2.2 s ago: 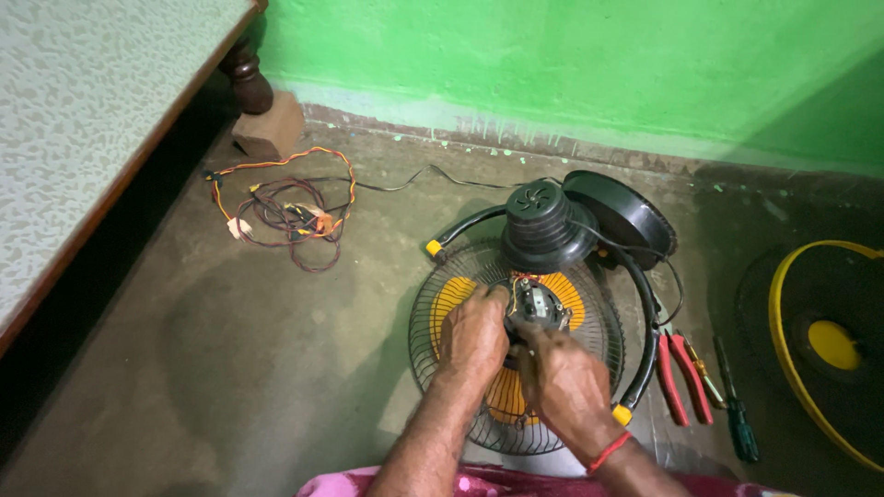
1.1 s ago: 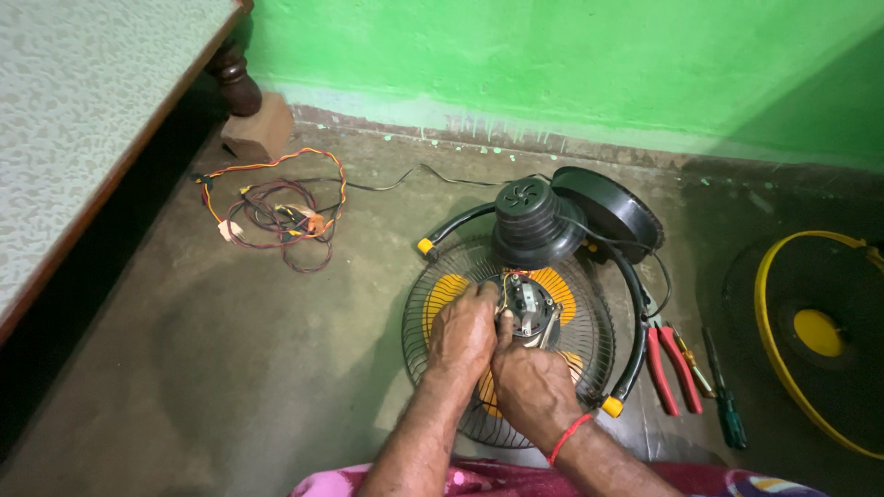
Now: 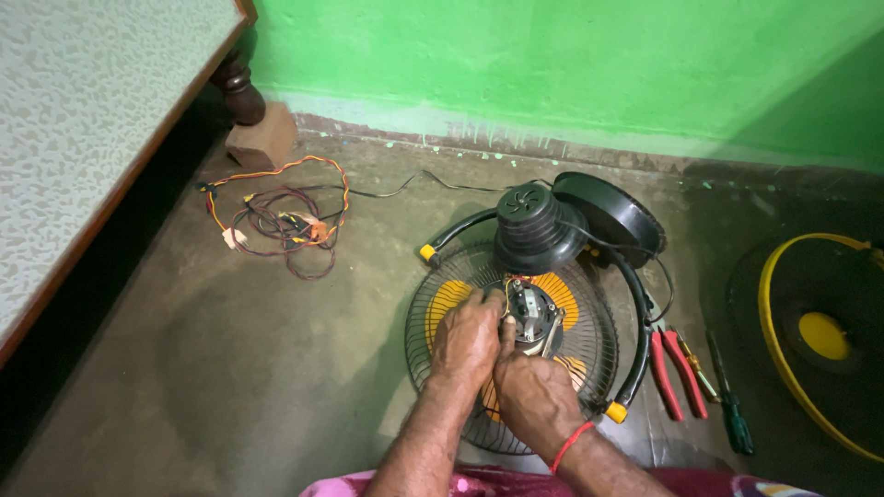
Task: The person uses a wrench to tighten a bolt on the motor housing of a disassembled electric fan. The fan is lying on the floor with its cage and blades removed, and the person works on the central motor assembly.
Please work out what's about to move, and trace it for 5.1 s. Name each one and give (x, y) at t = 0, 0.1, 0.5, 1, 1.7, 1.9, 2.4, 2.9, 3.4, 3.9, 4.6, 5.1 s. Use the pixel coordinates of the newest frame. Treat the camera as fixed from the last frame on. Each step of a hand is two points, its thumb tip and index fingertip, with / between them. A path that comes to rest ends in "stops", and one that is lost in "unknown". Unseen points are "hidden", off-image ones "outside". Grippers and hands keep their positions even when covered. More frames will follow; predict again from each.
left hand: (494, 315)/(496, 300) (493, 316)/(495, 303) (494, 316)/(493, 304) (494, 316)/(497, 302) (499, 319)/(493, 301) (498, 318)/(492, 306) (491, 319)/(493, 306) (500, 317)/(491, 309) (509, 324)/(492, 320) (507, 324)/(487, 325) (503, 322)/(491, 329) (500, 317)/(491, 315)
right hand: (520, 383)/(519, 362) (519, 376)/(519, 358) (517, 386)/(515, 327) (520, 384)/(515, 327) (523, 385)/(515, 322) (519, 386)/(515, 320) (519, 388)/(516, 333) (519, 385)/(519, 362) (516, 384)/(512, 384) (528, 374)/(532, 376) (516, 388)/(513, 390) (514, 389)/(511, 389)

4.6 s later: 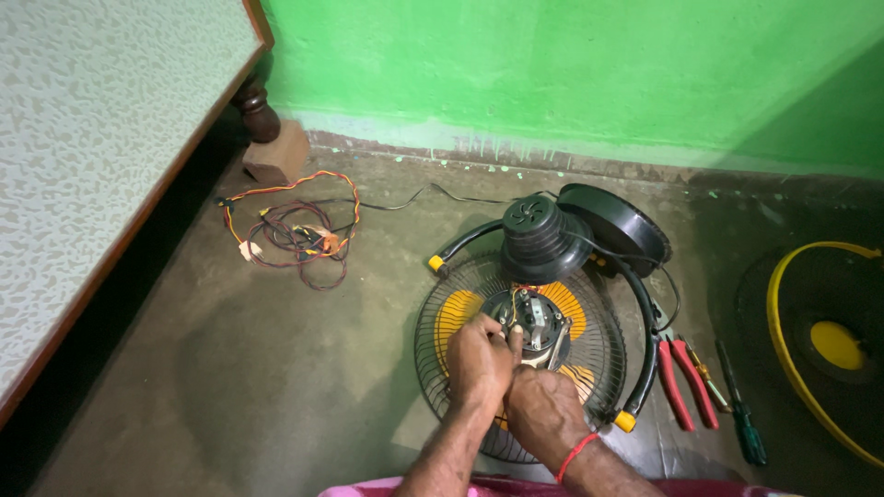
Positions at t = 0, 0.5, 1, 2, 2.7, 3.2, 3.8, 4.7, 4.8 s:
left hand: (511, 333)/(498, 340) (507, 328)/(499, 325) (509, 328)/(499, 325) (507, 333)/(497, 332) (510, 333)/(499, 334) (511, 332)/(498, 334) (504, 328)/(498, 316) (535, 335)/(532, 308) (535, 337)/(532, 310)
right hand: (525, 399)/(522, 401) (523, 399)/(520, 399) (524, 404)/(520, 404) (522, 401)/(515, 402) (525, 396)/(525, 397) (533, 383)/(540, 389) (532, 399)/(528, 353) (544, 376)/(558, 380) (544, 373)/(557, 373)

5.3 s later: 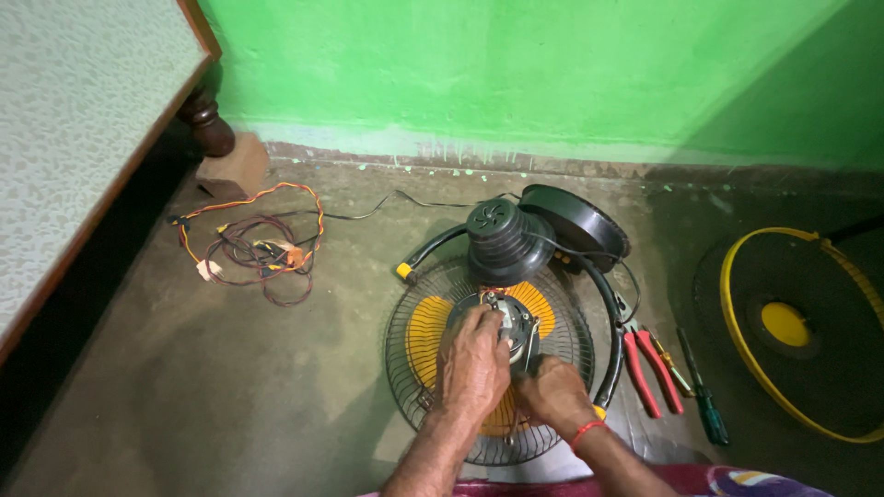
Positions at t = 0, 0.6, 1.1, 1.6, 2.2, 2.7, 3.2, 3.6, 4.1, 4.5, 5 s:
silver ring wrench: (525, 376) (562, 350) (572, 351) (564, 351) (540, 353) (544, 349) (544, 352) (549, 350) (563, 347) (547, 353) (577, 327)
left hand: (503, 341)/(498, 313) (500, 344)/(497, 306) (499, 351)/(495, 307) (498, 343)/(496, 304) (497, 343)/(496, 301) (516, 352)/(482, 292) (517, 350)/(462, 281) (516, 352)/(467, 278) (512, 351)/(480, 286) stops
right hand: (513, 370)/(536, 381) (569, 354)/(563, 354) (557, 358)/(556, 371) (551, 369)/(550, 377) (533, 374)/(525, 382) (534, 371)/(528, 382) (538, 372)/(535, 382) (543, 368)/(541, 383) (559, 355)/(560, 378) (545, 371)/(538, 384) (577, 347)/(574, 350)

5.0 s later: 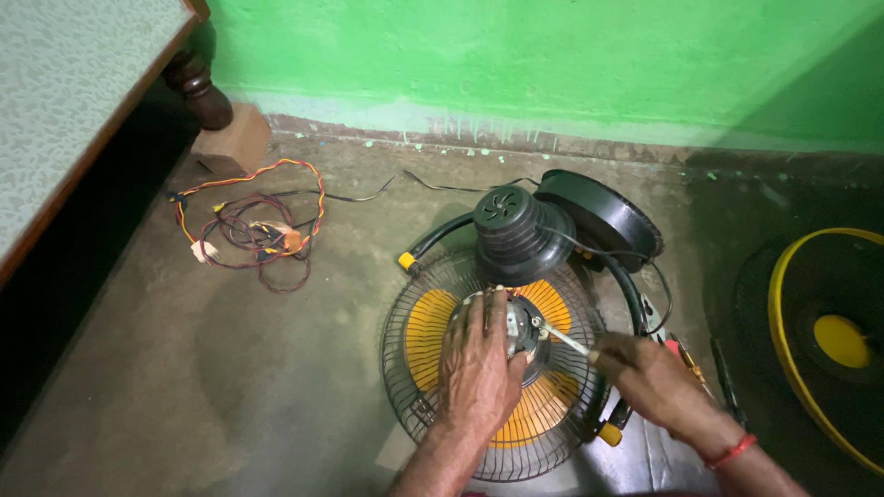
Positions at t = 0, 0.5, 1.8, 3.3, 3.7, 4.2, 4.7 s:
silver ring wrench: (601, 360) (575, 363) (560, 367) (560, 390) (553, 403) (543, 404) (604, 364)
right hand: (599, 360)/(595, 362) (591, 384)/(560, 332) (579, 392)/(558, 330) (557, 385)/(559, 346) (552, 381)/(538, 374) (548, 380)/(535, 381) (598, 366)/(591, 352)

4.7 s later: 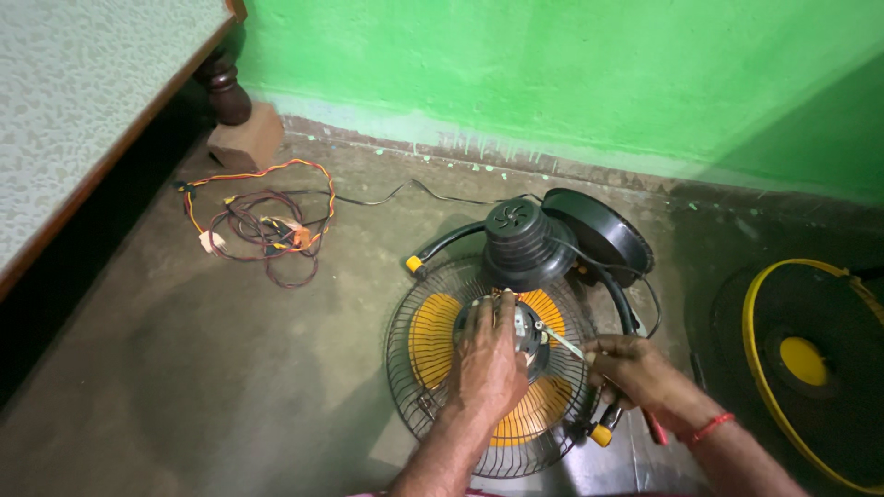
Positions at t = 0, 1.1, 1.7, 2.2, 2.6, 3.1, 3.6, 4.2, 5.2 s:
silver ring wrench: (597, 363) (549, 396) (584, 381) (542, 384) (544, 392) stops
left hand: (517, 356)/(504, 289) (518, 355)/(503, 288) (515, 357)/(502, 288) (517, 355)/(501, 289) (522, 359)/(503, 290) (517, 359)/(504, 290) (516, 363)/(502, 291) (519, 403)/(490, 326) (519, 424)/(494, 342)
right hand: (588, 367)/(581, 355) (546, 381)/(539, 378) (588, 368)/(576, 369) (548, 372)/(546, 377) (556, 347)/(559, 344) (548, 332)/(551, 332) (544, 338)/(547, 332) (551, 325)/(548, 322) (547, 318)/(543, 318)

